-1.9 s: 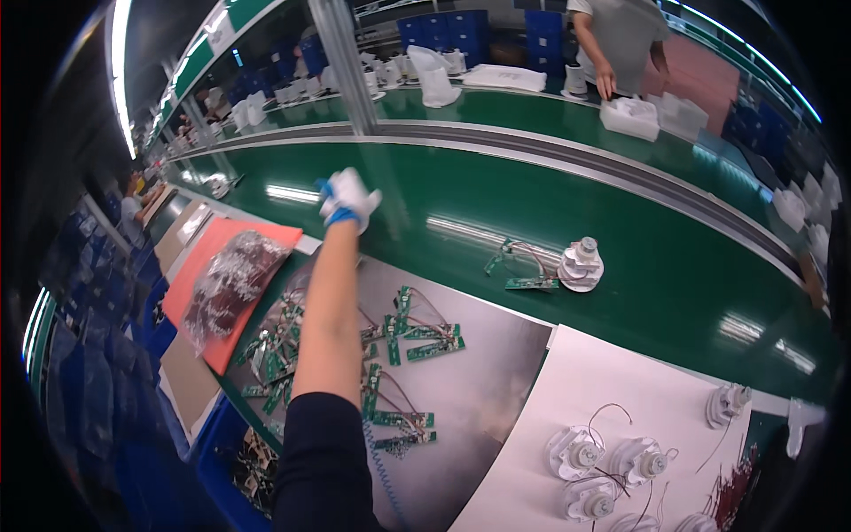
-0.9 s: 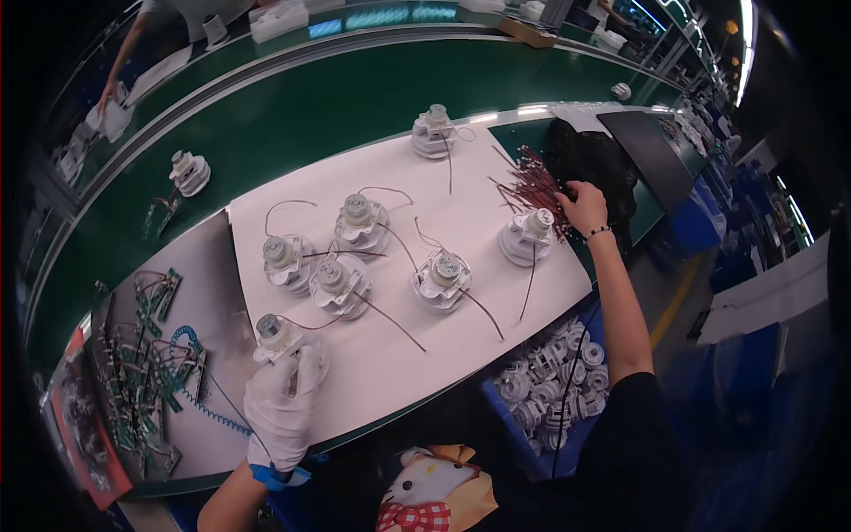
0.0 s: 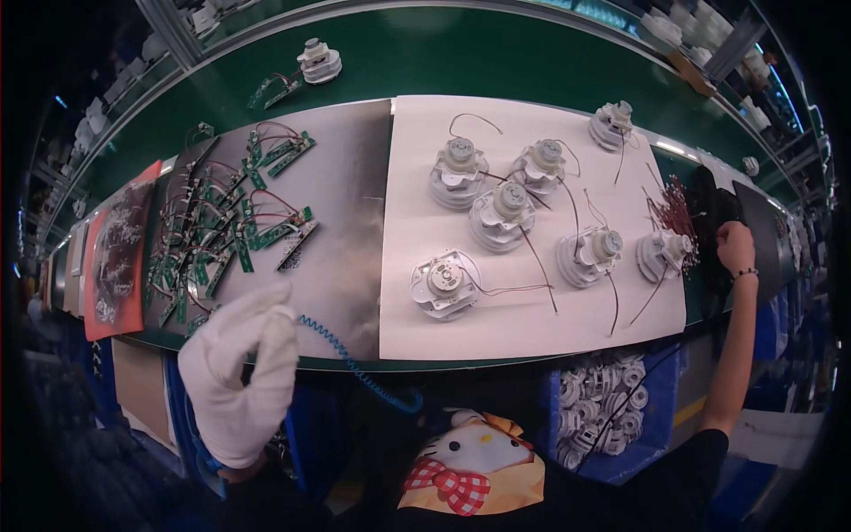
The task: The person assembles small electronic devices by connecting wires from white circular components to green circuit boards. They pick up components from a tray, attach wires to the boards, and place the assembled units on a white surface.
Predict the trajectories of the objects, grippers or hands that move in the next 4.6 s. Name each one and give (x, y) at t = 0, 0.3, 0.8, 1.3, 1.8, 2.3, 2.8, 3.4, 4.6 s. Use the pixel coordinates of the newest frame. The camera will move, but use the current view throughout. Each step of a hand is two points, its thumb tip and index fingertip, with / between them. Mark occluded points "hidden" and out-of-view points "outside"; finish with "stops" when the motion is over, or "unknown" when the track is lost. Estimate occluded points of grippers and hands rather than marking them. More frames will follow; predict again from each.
white round motor assembly: (444, 285) (444, 285) (444, 285) (444, 285) (460, 283) (460, 284) (464, 290) (463, 278) (463, 278)
green wired circuit board pair: (298, 246) (298, 246) (298, 246) (298, 246) (298, 246) (298, 246) (298, 246) (298, 246) (405, 296)
red and black wire: hidden hidden (516, 356) (483, 345) (460, 309) (466, 310) (499, 382) (500, 323) (502, 336)
left hand: (285, 332)/(281, 312) (434, 302)/(456, 266) (485, 342)/(487, 317) (450, 316)/(445, 316) (456, 266)/(465, 263) (451, 261)/(467, 267) (456, 264)/(471, 258) (67, 389)/(53, 325) (380, 318)/(363, 289)
right hand: (721, 240)/(721, 234) (741, 248)/(734, 251) (521, 370)/(521, 362) (487, 351)/(491, 338) (456, 313)/(453, 317) (464, 313)/(459, 318) (467, 313)/(464, 320) (510, 353)/(500, 336) (495, 388)/(486, 390)

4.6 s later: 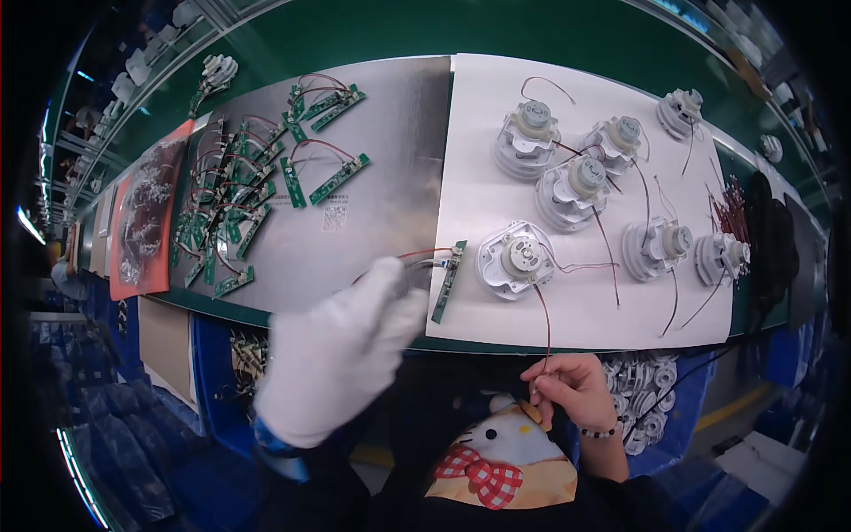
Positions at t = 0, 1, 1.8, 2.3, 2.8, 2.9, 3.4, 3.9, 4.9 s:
green wired circuit board pair: (448, 281) (442, 272) (453, 351) (457, 352) (453, 360) (453, 359) (465, 344) (475, 346) (444, 352)
red and black wire: (547, 326) (543, 324) (539, 316) (538, 309) (526, 313) (526, 311) (543, 311) (544, 322) (509, 328)
left hand: (418, 306)/(399, 270) (456, 281)/(418, 285) (445, 343)/(439, 341) (447, 348)/(436, 349) (444, 347)/(433, 348) (448, 348)/(437, 350) (451, 347)/(444, 345) (442, 362)/(438, 356) (416, 368)/(410, 352)
right hand: (535, 382)/(525, 383) (518, 372)/(509, 372) (489, 346)/(506, 349) (487, 337)/(502, 342) (488, 354)/(492, 352) (490, 352)/(492, 348) (489, 343)/(505, 345) (495, 356)/(474, 333) (606, 284)/(604, 252)

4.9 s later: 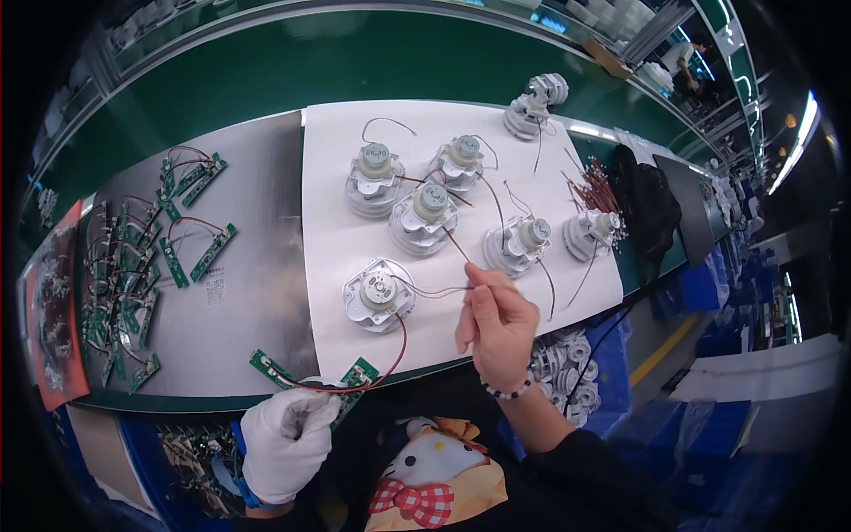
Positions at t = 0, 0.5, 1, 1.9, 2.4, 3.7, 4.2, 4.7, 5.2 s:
white round motor assembly: (379, 295) (379, 295) (379, 295) (379, 295) (379, 295) (176, 31) (280, 47) (211, 65) (211, 65)
green wired circuit board pair: (348, 388) (348, 379) (340, 389) (332, 394) (366, 392) hidden (238, 95) (244, 101) (160, 95)
red and black wire: (400, 352) (401, 366) (389, 335) hidden hidden hidden hidden hidden hidden
left hand: (328, 409)/(317, 396) (341, 396)/(334, 392) (348, 404)/(337, 395) (366, 430)/(361, 413) (350, 418)/(354, 407) (251, 26)/(250, 43) (280, 52)/(275, 27) (223, 132)/(223, 137) (226, 135)/(209, 134)
right hand: (476, 291)/(468, 263) (397, 355)/(379, 345) (393, 373)/(377, 372) (387, 368)/(387, 359) (397, 379)/(398, 355) (426, 314)/(419, 301) (426, 339)/(422, 324) stops

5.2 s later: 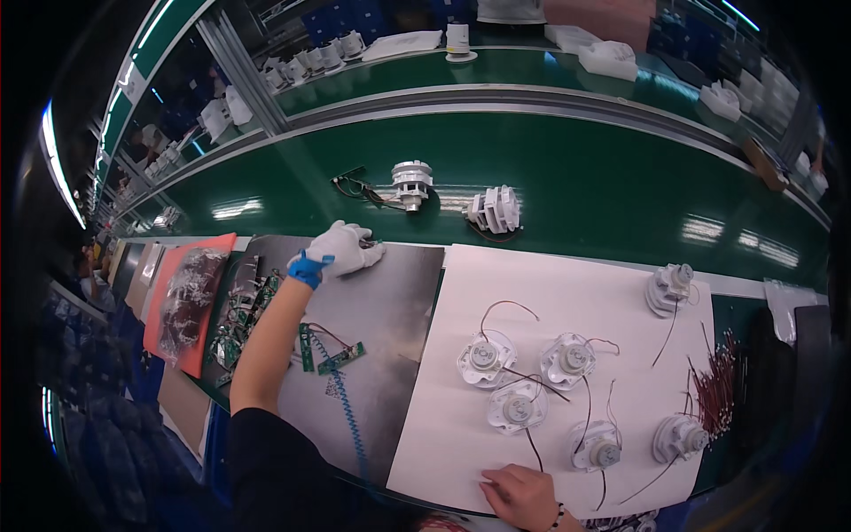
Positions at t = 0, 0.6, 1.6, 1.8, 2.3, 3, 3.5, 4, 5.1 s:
white round motor assembly: (493, 210) (463, 208) (462, 407) (449, 409) (448, 413) (429, 464) (441, 448) (439, 443) (446, 447)
red and black wire: hidden hidden hidden hidden (658, 451) (489, 460) (485, 478) (459, 447) (488, 461)
left hand: (381, 245)/(367, 233) (461, 228)/(459, 173) (484, 436)/(464, 401) (480, 425)/(447, 374) (435, 423)/(450, 396) (404, 450)/(417, 408) (433, 454)/(450, 421) (433, 450)/(451, 424) (435, 457)/(455, 427)
right hand: (489, 484)/(490, 476) (483, 482)/(486, 474) (714, 389)/(717, 387) (737, 390)/(740, 388) (649, 478)/(651, 466) (496, 480)/(500, 479) (486, 478)/(488, 477) (457, 451)/(455, 451) (468, 456)/(466, 451)

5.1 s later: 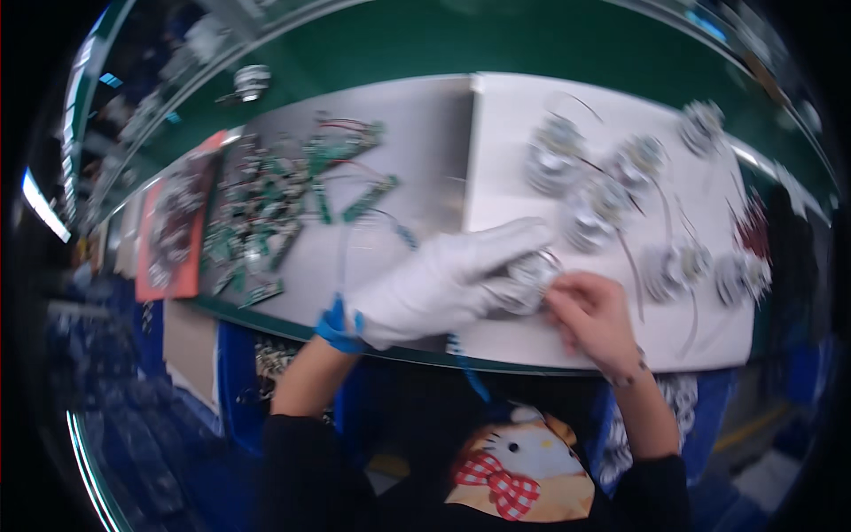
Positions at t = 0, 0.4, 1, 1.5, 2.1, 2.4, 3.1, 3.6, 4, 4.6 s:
green wired circuit board pair: (370, 198) (380, 194) (450, 244) (459, 236) (453, 302) (493, 360) (504, 355) (506, 351) (515, 361) (512, 368)
red and black wire: (562, 308) (571, 315) (574, 322) (571, 319) (563, 328) (559, 326) (551, 331) (560, 333) (562, 340) (561, 343)
left hand: (523, 287)/(543, 240) (370, 215)/(359, 193) (376, 212)/(404, 188) (443, 248)/(431, 234) (449, 330)/(449, 327) (478, 374)/(464, 382) (490, 379)/(477, 372) (486, 379)/(484, 368) (485, 385)/(491, 370) (485, 393)/(492, 379)
right hand: (547, 296)/(540, 294) (582, 349)/(571, 344) (584, 360)/(571, 359) (574, 364)/(563, 359) (536, 387)/(535, 386) (513, 372)/(519, 366) (519, 370)/(523, 366) (521, 365)/(525, 363) (517, 382)/(502, 361) (516, 380)/(499, 368)

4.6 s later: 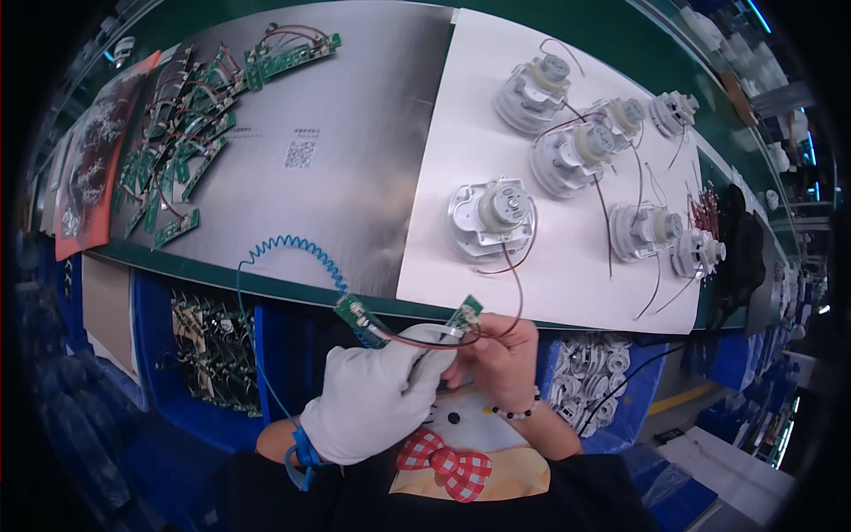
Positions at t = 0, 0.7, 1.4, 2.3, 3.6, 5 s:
white round motor assembly: (492, 218) (492, 218) (492, 218) (492, 218) (498, 234) outside
green wired circuit board pair: (460, 321) (414, 305) (439, 318) (455, 332) (376, 94) outside
green wired circuit board pair: (295, 57) (295, 57) (295, 57) (295, 57) (295, 57) (312, 43)
red and black wire: (519, 293) (494, 282) (499, 255) hidden hidden hidden
left hand: (433, 351)/(442, 333) (401, 326)/(398, 316) (435, 344)/(428, 322) (456, 338)/(448, 317) (497, 243)/(492, 212) (317, 65)/(308, 55)
right hand: (467, 335)/(445, 321) (520, 316)/(506, 295) (481, 305)/(485, 300) (499, 292)/(508, 284) (507, 304)/(517, 305) (588, 255)/(606, 233)

